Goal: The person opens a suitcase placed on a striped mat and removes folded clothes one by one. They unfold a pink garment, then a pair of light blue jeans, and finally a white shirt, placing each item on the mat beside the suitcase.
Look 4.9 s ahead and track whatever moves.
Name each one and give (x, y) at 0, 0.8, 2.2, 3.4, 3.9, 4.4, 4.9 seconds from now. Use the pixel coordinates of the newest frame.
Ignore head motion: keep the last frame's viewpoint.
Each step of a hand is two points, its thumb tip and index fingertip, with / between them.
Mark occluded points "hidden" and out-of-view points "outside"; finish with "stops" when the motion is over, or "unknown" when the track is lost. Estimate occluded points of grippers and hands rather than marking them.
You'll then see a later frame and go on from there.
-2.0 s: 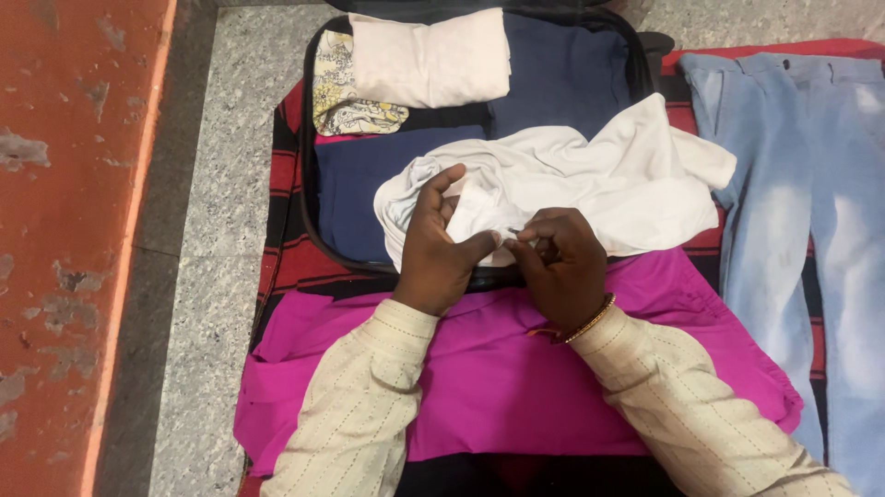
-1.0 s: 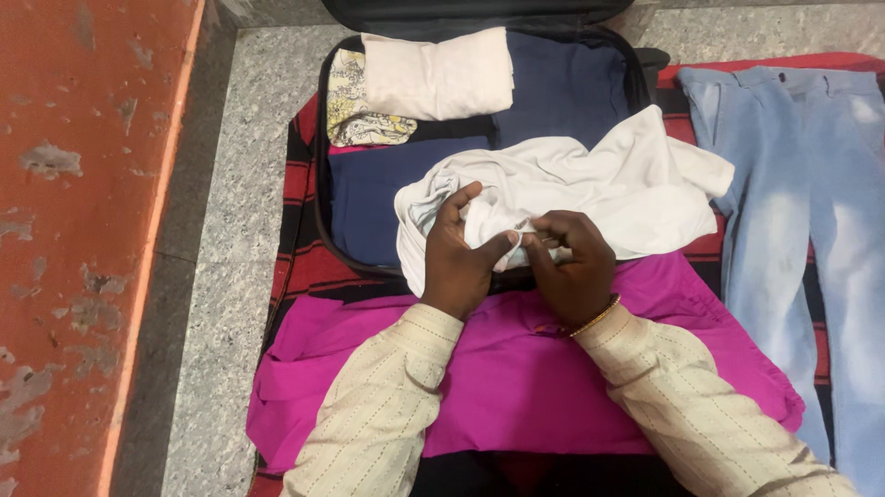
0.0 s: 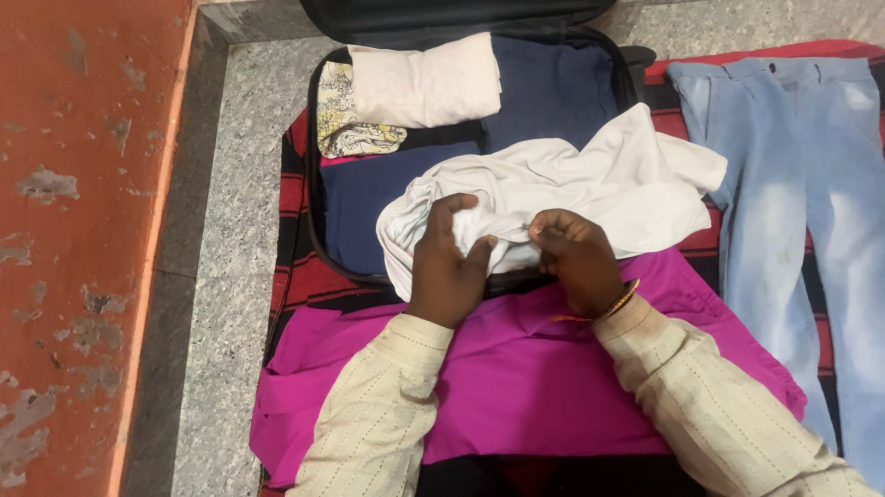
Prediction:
left hand: (493, 242)/(471, 200) (475, 258)/(420, 154) (489, 255)/(442, 167) (440, 234)/(396, 171) (464, 231)/(460, 209) (482, 250)/(466, 251) (488, 260)/(471, 257)
right hand: (535, 229)/(532, 233) (538, 226)/(535, 226) (525, 240)/(524, 233) (531, 242)/(532, 225) (517, 254)/(514, 229) (506, 262)/(504, 248) (509, 277)/(512, 269)

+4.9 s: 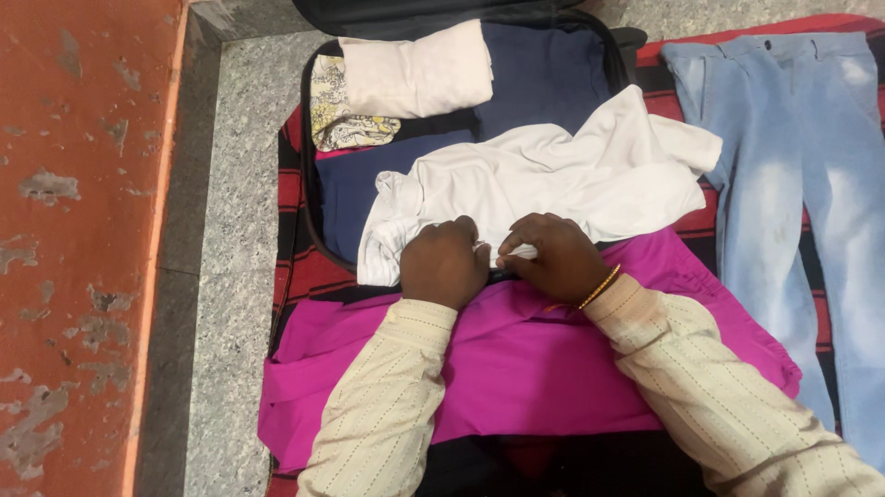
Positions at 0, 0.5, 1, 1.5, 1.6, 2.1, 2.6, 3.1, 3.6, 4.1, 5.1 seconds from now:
left hand: (483, 248)/(467, 246) (456, 217)/(447, 223) (443, 210)/(426, 207) (438, 223)/(401, 215) (440, 221)/(401, 213) (461, 221)/(446, 220) (496, 231)/(470, 223) (495, 229)/(482, 249) (492, 227)/(492, 230) (485, 223)/(480, 222) (501, 229)/(499, 230)
right hand: (504, 264)/(508, 256) (506, 245)/(515, 239) (519, 234)/(531, 229) (542, 231)/(541, 209) (528, 235)/(529, 214) (491, 235)/(502, 215) (499, 228)/(511, 226) (503, 231)/(516, 235) (510, 227)/(511, 219) (560, 199)/(624, 138) (516, 232)/(515, 231)

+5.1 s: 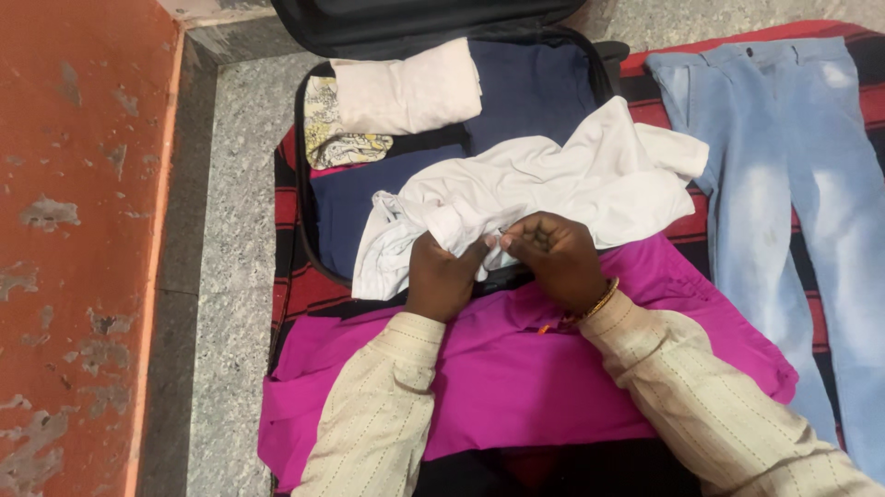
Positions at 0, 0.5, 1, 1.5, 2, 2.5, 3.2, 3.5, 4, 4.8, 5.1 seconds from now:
left hand: (491, 238)/(490, 239) (498, 245)/(481, 266) (494, 239)/(485, 247) (489, 239)/(479, 228) (485, 245)/(483, 244) (455, 224)/(443, 219) (392, 207)/(362, 196) (410, 265)/(390, 237) (421, 252)/(384, 221) (537, 260)/(530, 247) (527, 248)/(519, 245)
right hand: (508, 240)/(506, 239) (514, 240)/(507, 244) (504, 238)/(501, 242) (496, 237)/(494, 247) (515, 226)/(509, 230) (550, 205)/(548, 213) (509, 250)/(513, 245) (516, 227)/(522, 237) (533, 232)/(544, 249) (531, 220)/(540, 256) (524, 237)/(529, 253)

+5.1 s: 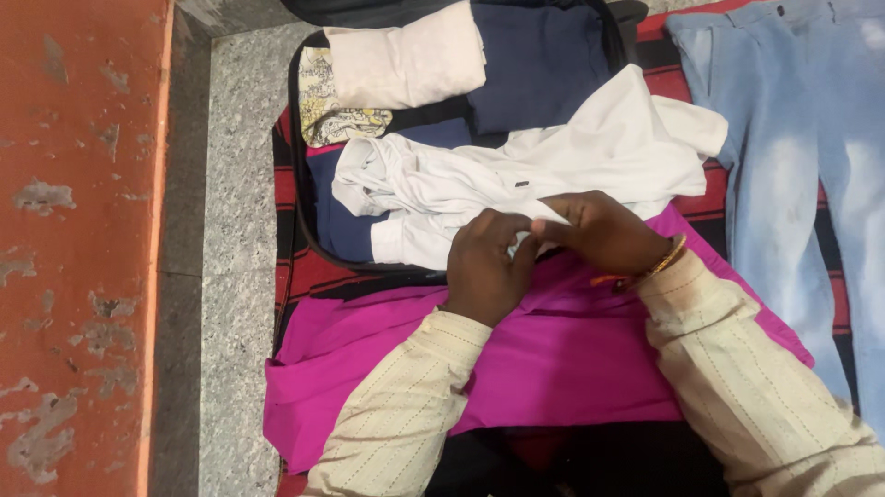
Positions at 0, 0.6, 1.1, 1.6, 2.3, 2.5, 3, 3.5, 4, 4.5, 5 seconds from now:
left hand: (538, 235)/(529, 231) (465, 220)/(456, 214) (453, 227)/(438, 214) (455, 232)/(411, 241) (459, 237)/(463, 223) (476, 240)/(458, 221) (481, 243)/(469, 214) (490, 241)/(476, 215) (486, 254)/(482, 237) (486, 250)/(479, 241) (474, 231)/(471, 223)
right hand: (535, 223)/(541, 239) (563, 219)/(566, 222) (586, 198)/(583, 198) (573, 198)/(568, 164) (489, 247)/(484, 218) (494, 246)/(487, 217) (495, 237)/(497, 231) (491, 235)/(494, 227) (501, 255)/(508, 251) (488, 251)/(494, 241) (494, 242)/(493, 237)

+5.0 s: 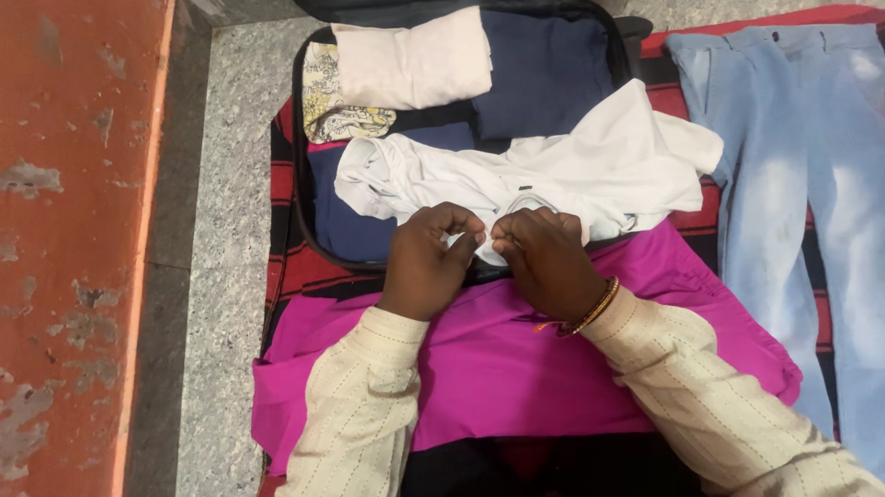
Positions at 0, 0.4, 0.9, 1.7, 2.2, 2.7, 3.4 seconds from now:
white shirt: (535, 179) (531, 177) (531, 175) (530, 179) (533, 177) (526, 175) (531, 221)
left hand: (480, 233)/(477, 225) (429, 207)/(422, 204) (429, 203)/(424, 197) (493, 260)/(481, 253) (475, 258)/(460, 257) (481, 247)/(469, 243) (452, 316)/(421, 335)
right hand: (498, 246)/(496, 241) (518, 233)/(516, 230) (524, 235)/(520, 233) (504, 262)/(503, 258) (518, 257)/(510, 247) (513, 254)/(516, 243) (550, 216)/(577, 187)

